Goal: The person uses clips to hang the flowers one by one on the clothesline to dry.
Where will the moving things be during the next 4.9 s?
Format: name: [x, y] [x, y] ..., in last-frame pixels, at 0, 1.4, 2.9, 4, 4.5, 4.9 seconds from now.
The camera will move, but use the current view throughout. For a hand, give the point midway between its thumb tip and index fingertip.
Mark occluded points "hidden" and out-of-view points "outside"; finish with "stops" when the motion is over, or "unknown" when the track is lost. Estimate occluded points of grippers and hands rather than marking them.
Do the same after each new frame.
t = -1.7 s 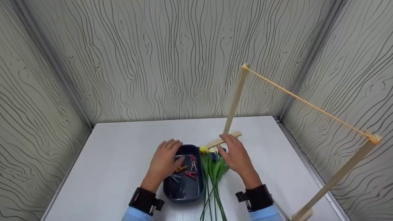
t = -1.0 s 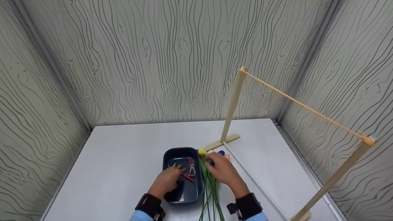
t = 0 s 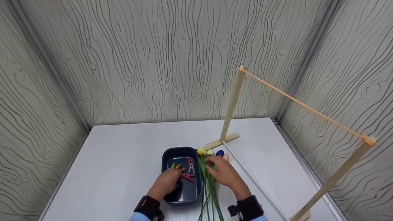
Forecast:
light blue clip: hidden [201, 161] [203, 148] [204, 149] [207, 152] [217, 150]
left hand: [183, 187] [205, 165] [207, 159] [209, 159] [209, 163] [218, 190]
right hand: [210, 170] [206, 166] [205, 154] [206, 153] [211, 150] [221, 149]

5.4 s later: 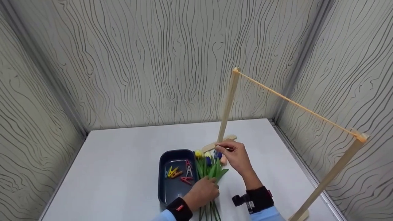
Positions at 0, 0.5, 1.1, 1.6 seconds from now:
light blue clip: [216, 153] [218, 154] [228, 146] [233, 132]
pink tulip: [217, 177] [217, 180] [223, 164] [226, 142]
left hand: [216, 202] [222, 202] [232, 173] [231, 138]
right hand: [220, 151] [222, 152] [234, 145] [242, 133]

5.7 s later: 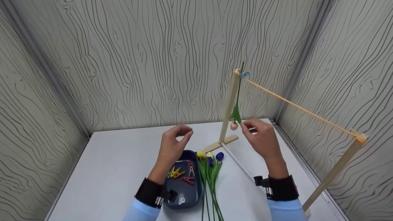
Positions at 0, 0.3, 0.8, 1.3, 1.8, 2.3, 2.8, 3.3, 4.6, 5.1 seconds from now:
orange clip: [179, 174] [179, 174] [179, 174] [182, 172] [183, 172] [183, 172] [188, 165] [195, 161] [200, 155] [207, 155]
left hand: [198, 137] [190, 157] [187, 172] [187, 180] [186, 183] [190, 178] [192, 168] [200, 166] [202, 167] [208, 180]
right hand: [246, 130] [233, 145] [210, 157] [205, 163] [209, 167] [211, 168] [204, 167] [199, 164] [203, 160] [210, 158]

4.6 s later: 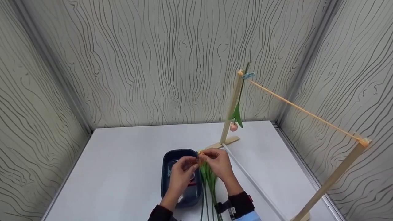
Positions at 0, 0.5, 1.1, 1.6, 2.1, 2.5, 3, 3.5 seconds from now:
orange clip: [201, 154] [209, 154] [215, 156] [216, 157] [217, 157] [224, 157] [226, 155] [227, 153]
cream white tulip: hidden hidden hidden [212, 176] [213, 182] [212, 178] [207, 164] [205, 158]
left hand: [202, 167] [208, 180] [222, 200] [219, 200] [221, 196] [218, 181] [213, 163] [209, 153]
right hand: [204, 159] [211, 158] [217, 159] [219, 159] [220, 160] [227, 159] [231, 157] [231, 156]

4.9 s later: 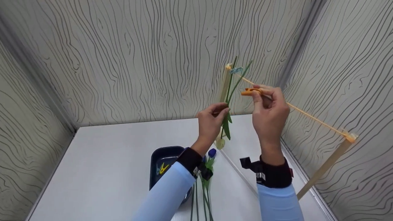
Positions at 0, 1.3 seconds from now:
orange clip: [249, 92] [246, 76]
cream white tulip: [227, 108] [239, 96]
left hand: [233, 112] [244, 101]
right hand: [260, 96] [256, 75]

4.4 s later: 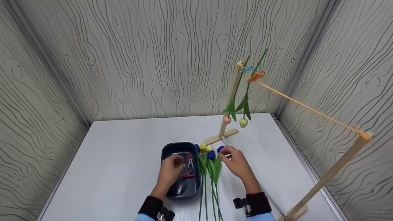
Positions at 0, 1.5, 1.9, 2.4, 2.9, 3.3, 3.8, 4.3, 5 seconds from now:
red clip: [189, 175] [190, 176] [192, 162] [194, 161] [198, 156] [200, 151] [202, 148] [208, 146] [218, 155]
left hand: [189, 167] [193, 180] [199, 168] [202, 167] [204, 162] [202, 165] [202, 168] [211, 175] [223, 192]
right hand: [224, 160] [212, 174] [210, 171] [203, 163] [203, 159] [205, 156] [206, 149] [214, 146] [224, 154]

